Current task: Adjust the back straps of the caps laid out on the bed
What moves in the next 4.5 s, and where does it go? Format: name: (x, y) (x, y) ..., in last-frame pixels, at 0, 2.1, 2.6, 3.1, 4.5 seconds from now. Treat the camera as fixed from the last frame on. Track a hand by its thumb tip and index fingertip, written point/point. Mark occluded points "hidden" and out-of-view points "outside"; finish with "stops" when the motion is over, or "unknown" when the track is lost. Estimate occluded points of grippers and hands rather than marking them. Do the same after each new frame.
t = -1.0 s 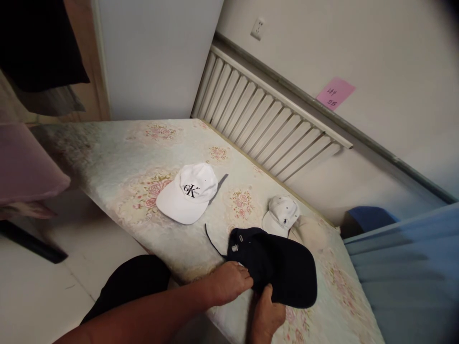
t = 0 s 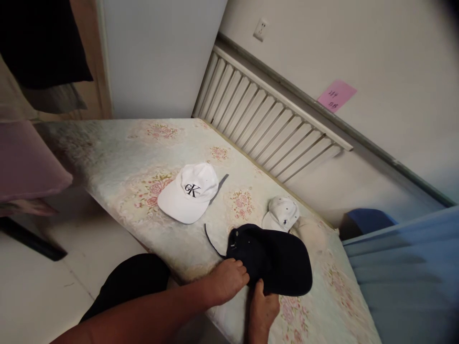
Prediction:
dark navy baseball cap: (268, 259) (268, 265) (272, 269) stops
right hand: (262, 279)/(259, 284) (268, 290)/(265, 290) (275, 297)/(271, 298) stops

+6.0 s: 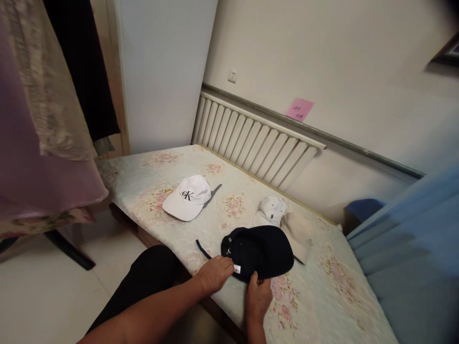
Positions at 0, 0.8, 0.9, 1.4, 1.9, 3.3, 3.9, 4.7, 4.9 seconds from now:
left hand: (231, 271)/(232, 273) (231, 271)/(232, 273) (231, 271)/(232, 273) (231, 271)/(233, 273) (231, 272)/(232, 273) (213, 251)/(212, 254) (210, 238)/(213, 239) (229, 222)/(225, 228) (229, 221)/(224, 228)
right hand: (257, 272)/(256, 277) (257, 272)/(256, 277) (257, 272)/(256, 278) (257, 272)/(257, 279) (257, 283)/(261, 281) (236, 278)/(231, 272) stops

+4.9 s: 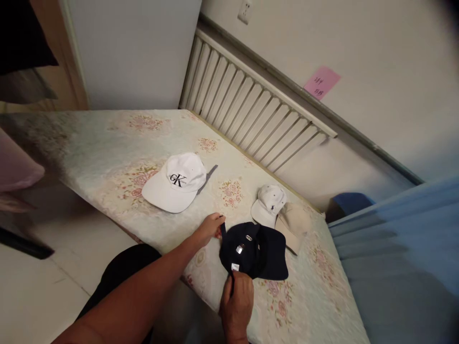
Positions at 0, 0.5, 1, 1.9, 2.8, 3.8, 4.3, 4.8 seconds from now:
left hand: (229, 216)/(223, 223) (230, 230)/(224, 230) (231, 227)/(227, 231) (232, 226)/(228, 231) (234, 227)/(229, 230) (234, 226)/(231, 231) (234, 232)/(233, 234) (238, 236)/(234, 239)
right hand: (232, 279)/(232, 272) (231, 279)/(231, 272) (231, 279)/(231, 272) (231, 279)/(231, 271) (230, 278)/(233, 269) (245, 244)/(242, 244) (249, 240)/(249, 239) (246, 237)/(247, 235)

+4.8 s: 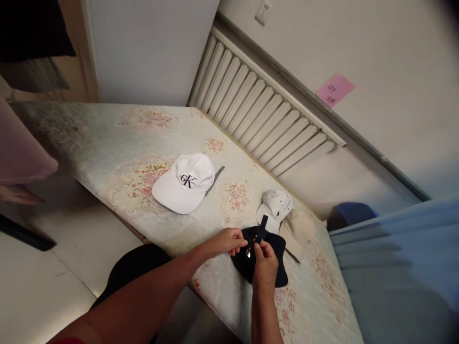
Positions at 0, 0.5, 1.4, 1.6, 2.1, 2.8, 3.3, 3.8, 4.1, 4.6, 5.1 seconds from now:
dark navy baseball cap: (258, 254) (258, 254) (259, 254) (259, 254) (257, 256) (240, 269) (246, 253) (245, 252) stops
left hand: (248, 242)/(243, 244) (247, 248)/(245, 243) (247, 257)/(249, 257) (247, 257)/(247, 256) (243, 244)/(242, 244) (248, 234)/(243, 242) (231, 225)/(235, 226) (245, 237)/(244, 241) (242, 251)/(240, 251) (243, 264)/(246, 264) (248, 262)/(249, 262)
right hand: (255, 243)/(255, 240) (256, 243)/(256, 241) (254, 250)/(253, 249) (254, 251)/(252, 252) (254, 257)/(257, 257) (232, 295)/(228, 306) (248, 282)/(239, 283) (262, 266)/(258, 267) (264, 265)/(261, 265) (260, 266)/(257, 262) (259, 267)/(256, 260)

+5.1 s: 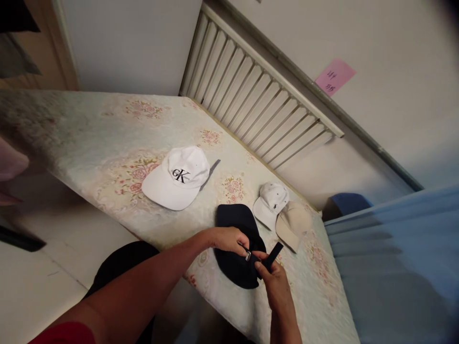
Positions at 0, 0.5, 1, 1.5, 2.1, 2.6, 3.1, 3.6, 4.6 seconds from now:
left hand: (245, 257)/(245, 257) (248, 253)/(246, 253) (249, 253)/(247, 253) (249, 253)/(243, 253) (239, 247)/(238, 249) (241, 246)/(238, 248) (245, 254)/(239, 255) (239, 249)/(237, 252) (243, 256)/(236, 256)
right hand: (255, 261)/(253, 254) (259, 255)/(256, 249) (259, 251)/(259, 241) (258, 252)/(259, 249) (254, 254)/(258, 245) (259, 255)/(262, 246) (252, 255)/(253, 245) (259, 257)/(260, 250) (256, 256)/(257, 244)

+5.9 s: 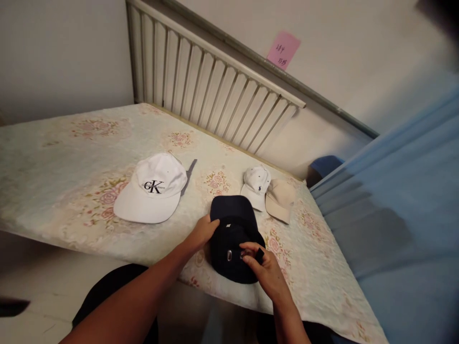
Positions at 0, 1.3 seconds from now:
dark navy baseball cap: (236, 238) (233, 228)
left hand: (220, 219)/(221, 218) (218, 206)/(221, 206)
right hand: (245, 255)/(241, 248) (229, 220)/(230, 217)

